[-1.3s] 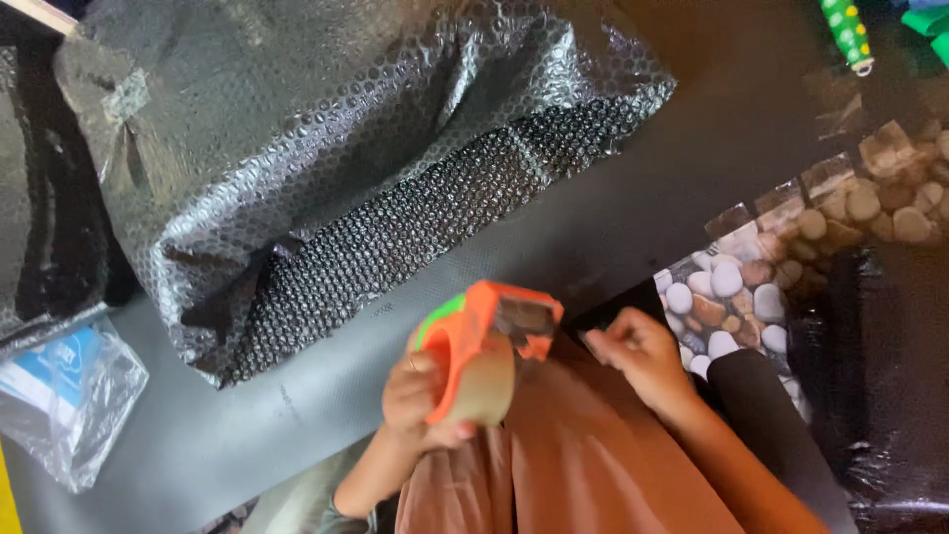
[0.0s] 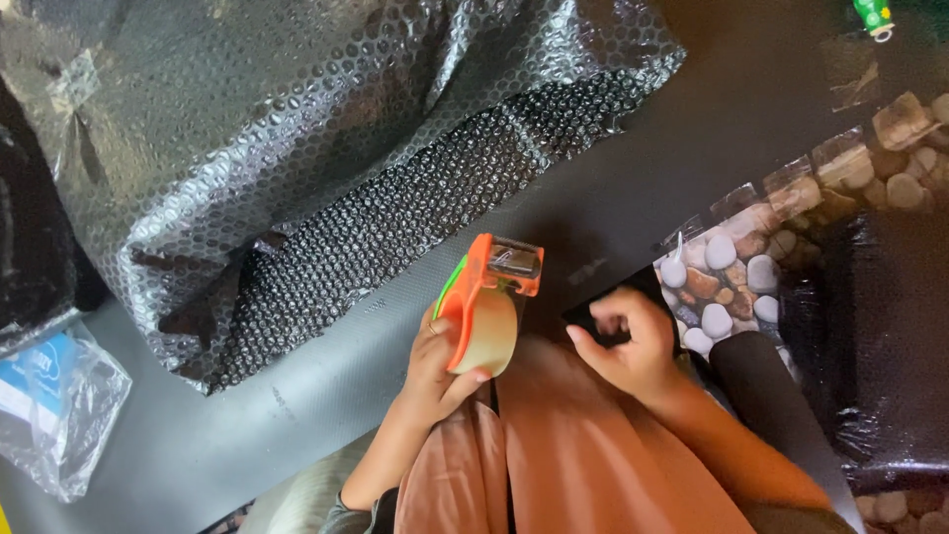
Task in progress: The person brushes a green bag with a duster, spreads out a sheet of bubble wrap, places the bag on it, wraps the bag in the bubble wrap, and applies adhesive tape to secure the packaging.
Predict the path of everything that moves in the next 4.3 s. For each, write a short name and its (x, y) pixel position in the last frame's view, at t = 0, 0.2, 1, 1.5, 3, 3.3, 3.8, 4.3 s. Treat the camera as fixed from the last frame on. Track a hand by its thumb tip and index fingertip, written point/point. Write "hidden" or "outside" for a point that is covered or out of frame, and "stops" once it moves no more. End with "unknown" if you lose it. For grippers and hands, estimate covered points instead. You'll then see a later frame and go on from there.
orange and green tape dispenser: (483, 309) (480, 313) (462, 325) (449, 357) (340, 312) (113, 396) (122, 417) (118, 408)
strip of clear adhesive tape: hidden hidden hidden (560, 286) (631, 233) (739, 216) (636, 253) (646, 241)
left hand: (481, 374)/(471, 356) (493, 378)/(474, 358) (499, 391)/(469, 371) (479, 412)/(458, 386) (324, 396)/(300, 392) (165, 429)/(150, 455) (172, 408)/(170, 455) (199, 383)/(171, 417)
right hand: (572, 323)/(600, 321) (551, 290)/(566, 242) (525, 318)/(550, 312) (582, 270)/(611, 276) (646, 245)/(663, 227) (746, 230)/(811, 168) (649, 249)/(655, 207) (644, 238)/(680, 209)

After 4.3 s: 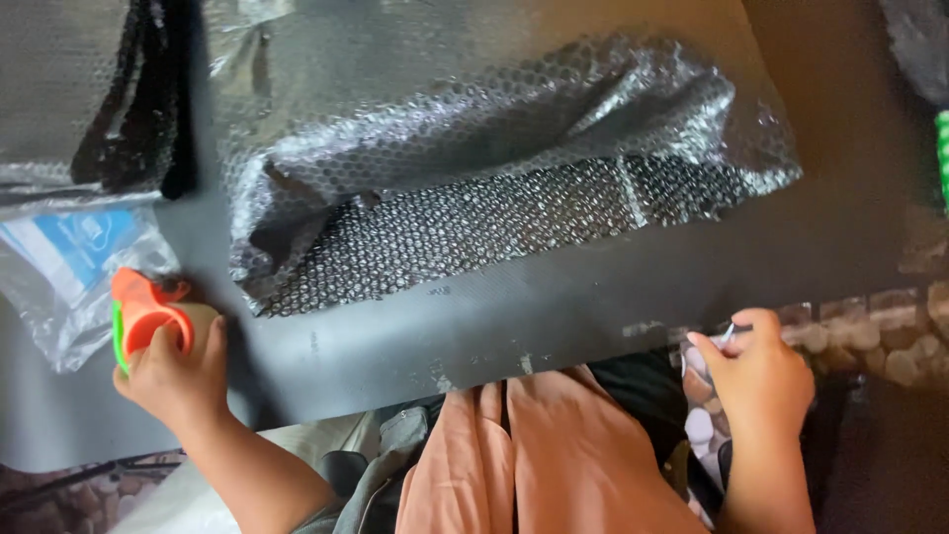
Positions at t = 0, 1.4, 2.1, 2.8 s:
orange and green tape dispenser: (156, 323) (71, 358) stops
bag wrapped in black bubble wrap: (482, 104) (429, 144) (402, 189) (415, 189)
left hand: (221, 324)/(184, 348) (386, 338)/(387, 335) (453, 374)/(433, 293) (461, 359)/(430, 284)
right hand: (697, 340)/(738, 326) (627, 295)/(632, 296) (506, 366)/(482, 285) (517, 378)/(505, 357)

